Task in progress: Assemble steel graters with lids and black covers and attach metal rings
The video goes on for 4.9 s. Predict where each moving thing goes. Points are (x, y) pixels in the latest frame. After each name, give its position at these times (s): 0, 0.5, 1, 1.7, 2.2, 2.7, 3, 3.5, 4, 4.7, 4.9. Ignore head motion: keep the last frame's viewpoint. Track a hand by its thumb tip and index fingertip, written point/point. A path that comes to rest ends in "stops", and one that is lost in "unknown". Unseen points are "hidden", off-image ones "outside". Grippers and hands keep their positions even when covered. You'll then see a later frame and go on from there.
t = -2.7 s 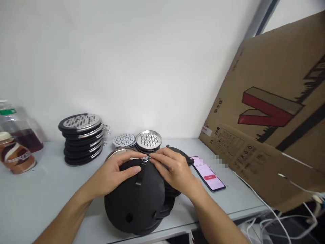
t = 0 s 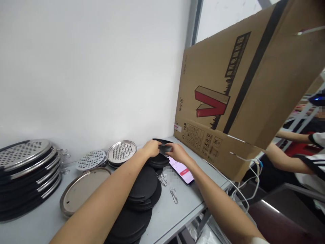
black round plastic cover: (158, 160) (155, 162) (138, 173) (84, 211) (95, 222) (83, 232) outside (87, 207) (148, 150) (142, 152) (142, 152)
small metal ring clip: hidden hidden hidden (99, 170) (107, 183) (91, 188) (94, 187) (144, 136) hidden hidden hidden
left hand: (162, 151)/(161, 146) (156, 169)/(158, 164) unknown
right hand: (167, 152)/(165, 146) (167, 157)/(166, 158) (173, 154)/(170, 148) (112, 177)/(102, 170) (114, 187)/(107, 181) (102, 187)/(94, 184) (102, 183)/(98, 186) (150, 140)/(146, 140) (190, 163)/(188, 164) (165, 177)/(155, 166) (165, 177)/(153, 168)

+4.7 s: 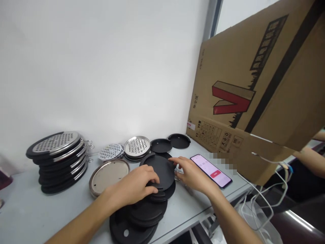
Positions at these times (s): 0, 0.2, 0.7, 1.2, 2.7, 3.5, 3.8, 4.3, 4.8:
black round plastic cover: (157, 171) (156, 171) (125, 158) (118, 167) (128, 174) (161, 145) stops
black round plastic cover: (162, 161) (162, 161) (162, 161) (162, 161) (162, 161) (162, 161) (162, 161) (150, 171) (122, 155)
small metal ring clip: hidden hidden (153, 155) (139, 149) (140, 148) (184, 171) (181, 171) hidden hidden
left hand: (159, 192)/(161, 186) (160, 187)/(159, 184) (120, 153)/(120, 144) (112, 154)/(111, 145) (118, 165)/(116, 148) (171, 149)/(178, 147) (183, 151)/(181, 148) (168, 184)/(163, 172) (117, 145)/(120, 134)
right hand: (181, 172)/(170, 161) (181, 171)/(168, 162) (173, 180)/(159, 178) (136, 157)/(133, 140) (145, 146)/(139, 150) (188, 167)/(185, 168) (184, 169)/(183, 169) (186, 166)/(184, 167) (145, 151)/(141, 137)

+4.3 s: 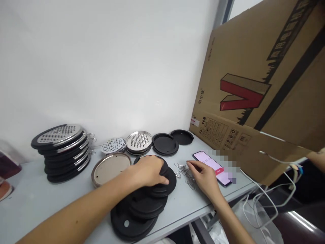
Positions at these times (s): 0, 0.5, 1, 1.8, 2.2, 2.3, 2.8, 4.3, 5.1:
black round plastic cover: (151, 166) (110, 151) (103, 177) (118, 177) (120, 181) (123, 178) (132, 170) (188, 135) (179, 139)
black round plastic cover: (161, 184) (161, 184) (161, 184) (161, 184) (161, 184) (161, 184) (161, 184) (161, 184) (120, 157)
small metal ring clip: hidden (153, 141) (142, 154) (146, 151) (144, 154) (144, 152) (149, 144) (192, 167) hidden
left hand: (169, 180)/(165, 168) (117, 138)/(121, 128) (113, 156)/(115, 146) (118, 166)/(121, 147) (116, 172)/(121, 149) (118, 171)/(122, 149) (126, 166)/(123, 146) (190, 147)/(190, 135) (111, 147)/(112, 143)
right hand: (188, 163)/(186, 164) (146, 146)/(143, 132) (143, 157)/(140, 151) (150, 154)/(145, 150) (149, 156)/(143, 153) (149, 154)/(144, 151) (152, 144)/(148, 153) (194, 168)/(191, 166) (137, 149)/(135, 138)

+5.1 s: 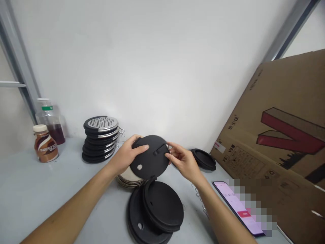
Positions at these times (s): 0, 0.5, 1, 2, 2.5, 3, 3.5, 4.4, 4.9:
black round plastic cover: (149, 157) (145, 175) (146, 175) (174, 161) (185, 155) stops
black round plastic cover: (163, 205) (163, 205) (163, 205) (163, 205) (163, 205) (163, 154) (147, 173) (153, 172) (164, 179)
small metal ring clip: (169, 147) (166, 163) (167, 156) (204, 191) (195, 186) hidden hidden hidden hidden
small metal ring clip: hidden hidden hidden hidden hidden hidden (168, 161) (169, 154) (173, 154)
left hand: (150, 145)/(148, 142) (147, 157)/(148, 149) (149, 159)/(149, 146) unknown
right hand: (167, 154)/(165, 143) (167, 166)/(163, 158) (169, 158)/(165, 155) (210, 192)/(207, 192) (199, 185)/(195, 184) (174, 156)/(168, 145) (169, 164)/(164, 157) (172, 156)/(167, 156) (178, 154)/(169, 153)

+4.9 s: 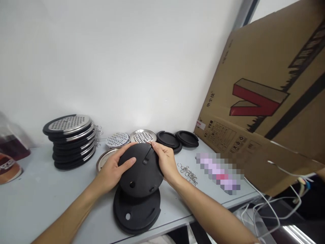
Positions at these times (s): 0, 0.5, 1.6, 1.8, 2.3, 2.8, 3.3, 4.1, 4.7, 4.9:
black round plastic cover: (141, 170) (184, 137) (190, 138) stops
black round plastic cover: (137, 209) (137, 209) (130, 158) (126, 178) (122, 185) (130, 199) (130, 195) (127, 191) (125, 189) (126, 188)
small metal ring clip: (150, 142) (185, 168) hidden hidden hidden hidden hidden hidden hidden hidden
small metal ring clip: hidden (156, 180) hidden hidden (149, 164) (152, 170) (148, 161) (152, 159) (147, 161) (146, 157)
left hand: (136, 157)/(137, 143) (182, 144)/(190, 143) (128, 149)/(131, 142) (123, 162)/(130, 147) (125, 167)/(133, 153) (132, 174)/(140, 161) (130, 170)/(138, 157) (128, 168)/(136, 158) (126, 168)/(137, 156) (127, 166)/(136, 154)
right hand: (154, 141)/(147, 142) (190, 167)/(188, 170) (144, 158)/(140, 142) (139, 169)/(135, 149) (149, 168)/(143, 161) (147, 162)/(145, 160) (148, 161)/(149, 160) (151, 161)/(150, 160) (150, 164)/(146, 162) (150, 160)/(147, 159)

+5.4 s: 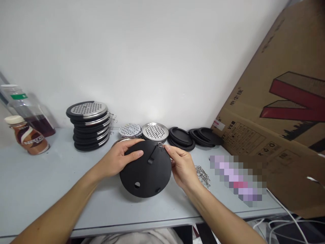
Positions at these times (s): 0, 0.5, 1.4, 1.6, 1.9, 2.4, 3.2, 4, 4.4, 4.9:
black round plastic cover: (145, 169) (143, 173) (137, 180) (142, 177) (147, 175) (150, 171) (155, 172) (185, 129) (189, 134) (189, 134)
small metal ring clip: (161, 144) (162, 151) (159, 154) (159, 150) (162, 147) (164, 147) (159, 147) (186, 172) hidden hidden
left hand: (145, 152)/(151, 141) (145, 156)/(153, 147) (140, 158)/(149, 146) (143, 157)/(151, 144) (146, 156)/(153, 143) (150, 158)/(155, 144) (155, 160)/(159, 150) (196, 139)/(196, 136) (140, 133)/(141, 131) (122, 147)/(123, 142)
right hand: (166, 147)/(161, 147) (167, 154)/(161, 148) (165, 155)/(163, 153) (166, 152)/(163, 151) (167, 145)/(165, 147) (169, 146)/(162, 148) (168, 143)/(161, 144) (190, 166)/(186, 172) (177, 158)/(173, 157) (140, 162)/(140, 151)

